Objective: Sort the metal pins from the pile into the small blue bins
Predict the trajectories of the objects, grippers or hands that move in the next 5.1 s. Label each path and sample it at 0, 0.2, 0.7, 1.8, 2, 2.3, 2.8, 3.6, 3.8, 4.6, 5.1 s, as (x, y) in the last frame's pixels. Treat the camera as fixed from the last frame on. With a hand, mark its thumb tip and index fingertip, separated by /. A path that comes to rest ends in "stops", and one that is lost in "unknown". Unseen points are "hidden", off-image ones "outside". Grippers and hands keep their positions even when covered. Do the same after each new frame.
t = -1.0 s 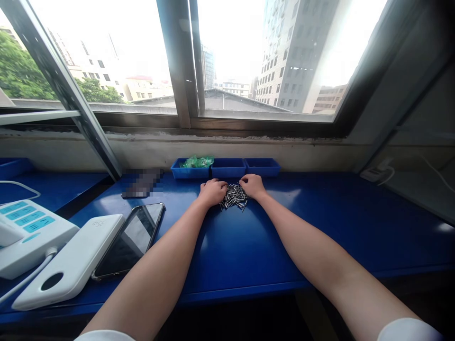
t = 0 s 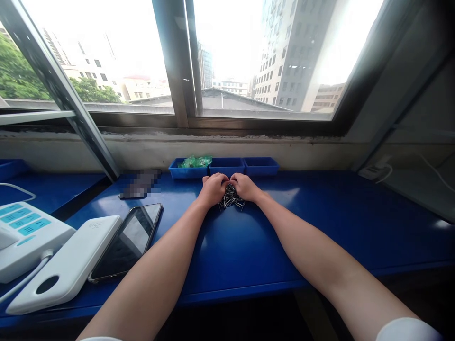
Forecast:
metal pin: (230, 181) (230, 181) (229, 180) (242, 160) (242, 161) hidden hidden hidden hidden hidden hidden
metal pin: hidden hidden hidden hidden hidden hidden hidden (230, 181) (230, 180) (244, 160) (255, 159)
left hand: (228, 181)/(229, 183) (228, 181)/(229, 182) (225, 177)/(228, 180) (215, 180)/(212, 178) (216, 180)/(213, 180) (217, 181)/(215, 182) (222, 185)/(223, 187) (226, 180)/(226, 183) (225, 179)/(226, 183) (228, 182)/(223, 184) (230, 186)/(226, 185)
right hand: (231, 181)/(230, 184) (231, 180)/(230, 183) (233, 179)/(229, 177) (237, 180)/(239, 163) (236, 179)/(239, 164) (235, 179)/(238, 164) (240, 180)/(236, 180) (233, 181)/(232, 184) (232, 179)/(231, 182) (243, 178)/(244, 163) (248, 176)/(253, 162)

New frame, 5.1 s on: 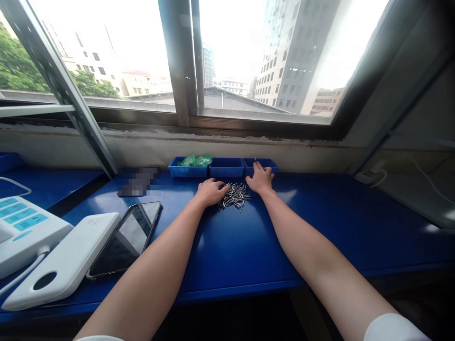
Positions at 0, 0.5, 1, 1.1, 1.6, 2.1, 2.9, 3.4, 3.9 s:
metal pin: hidden hidden hidden hidden (231, 184) (232, 180) (233, 173) (253, 161) hidden
left hand: (230, 186)/(225, 185) (230, 186)/(225, 185) (227, 185)/(226, 184) (226, 185)/(226, 184) (225, 185)/(228, 185) (228, 182)/(231, 182) (224, 178)/(222, 175) (230, 187)/(227, 186) (230, 188)/(229, 186)
right hand: (247, 177)/(252, 163) (247, 178)/(251, 164) (243, 178)/(242, 170) (239, 181)/(234, 178) (233, 187)/(233, 187) (235, 177)/(236, 187) (239, 176)/(237, 174) (251, 175)/(253, 162) (253, 178)/(257, 165)

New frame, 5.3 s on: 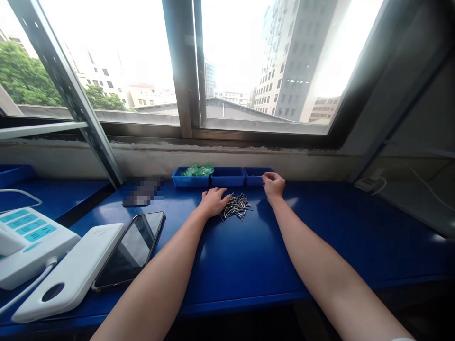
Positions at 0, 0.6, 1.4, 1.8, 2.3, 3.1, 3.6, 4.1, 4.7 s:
metal pin: hidden (228, 191) (254, 168) hidden hidden hidden hidden hidden hidden
metal pin: hidden hidden hidden hidden hidden (230, 192) (232, 188) (239, 182) (240, 169)
left hand: (230, 194)/(228, 189) (225, 186)/(229, 189) (219, 186)/(222, 187) (232, 197)/(231, 193) (234, 198)/(232, 194) (223, 190)/(228, 194) (226, 189)/(230, 192) (229, 189)/(226, 185) (235, 198)/(229, 197)
right hand: (262, 174)/(262, 174) (231, 192)/(231, 190) (256, 177)/(254, 169) (237, 193)/(231, 190) (237, 190)/(238, 196) (233, 191)/(231, 191) (237, 187)/(234, 186) (243, 183)/(241, 183) (242, 178)/(239, 170)

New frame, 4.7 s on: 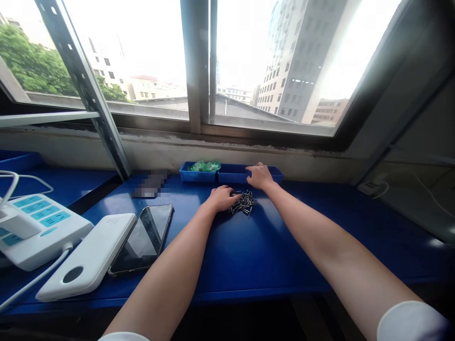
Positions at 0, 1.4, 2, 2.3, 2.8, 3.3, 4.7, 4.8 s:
left hand: (242, 195)/(236, 194) (240, 194)/(237, 193) (239, 195)/(236, 193) (234, 189)/(228, 179) (227, 185)/(226, 184) (228, 187)/(226, 187) (226, 183)/(228, 182) (226, 182)/(228, 181)
right hand: (249, 176)/(246, 168) (244, 188)/(240, 185) (244, 177)/(243, 168) (247, 180)/(244, 179) (251, 187)/(243, 182) (250, 182)/(249, 184) (261, 169)/(261, 168) (264, 172)/(263, 170)

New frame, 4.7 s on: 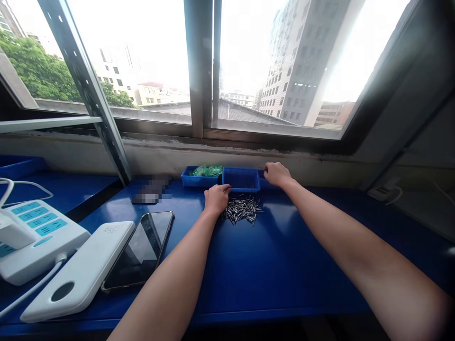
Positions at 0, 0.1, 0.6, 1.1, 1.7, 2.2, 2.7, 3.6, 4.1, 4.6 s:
left hand: (229, 188)/(231, 187) (228, 188)/(231, 186) (227, 191)/(227, 179) (227, 192)/(224, 180) (226, 193)/(225, 181) (231, 194)/(226, 182) (222, 188)/(213, 178) (219, 187)/(205, 175) (241, 195)/(243, 192) (238, 191)/(240, 194)
right hand: (266, 173)/(265, 173) (268, 176)/(268, 174) (245, 188)/(247, 184) (245, 181)/(248, 177) (254, 192)/(257, 176) (255, 193)/(254, 175) (258, 190)/(255, 189) (248, 198)/(247, 200) (247, 193)/(246, 199) (248, 192)/(247, 192)

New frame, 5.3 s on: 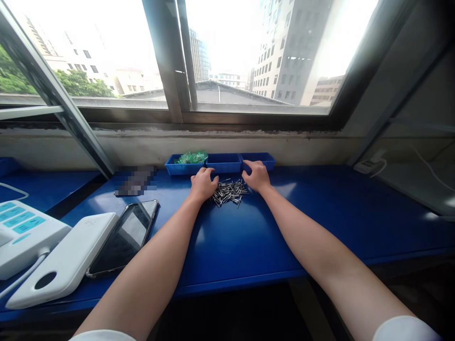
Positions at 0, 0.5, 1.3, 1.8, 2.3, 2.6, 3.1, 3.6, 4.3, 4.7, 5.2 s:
metal pin: hidden hidden hidden (229, 180) (231, 176) (228, 175) (235, 165) (249, 156) (253, 155) hidden hidden
left hand: (218, 176)/(217, 170) (220, 180)/(221, 178) (225, 184)/(226, 184) (224, 181)/(226, 183) (228, 178)/(230, 180) (222, 177)/(226, 181) (220, 177)/(220, 172) (214, 178)/(218, 179) (215, 178)/(217, 178) (220, 179)/(223, 180) (224, 184)/(226, 183)
right hand: (245, 172)/(243, 162) (249, 174)/(250, 160) (229, 184)/(228, 185) (233, 179)/(232, 182) (233, 170)/(237, 185) (229, 177)/(230, 177) (240, 172)/(237, 167) (250, 168)/(250, 158) (248, 173)/(253, 158) (244, 174)/(245, 163) (230, 185)/(230, 186)

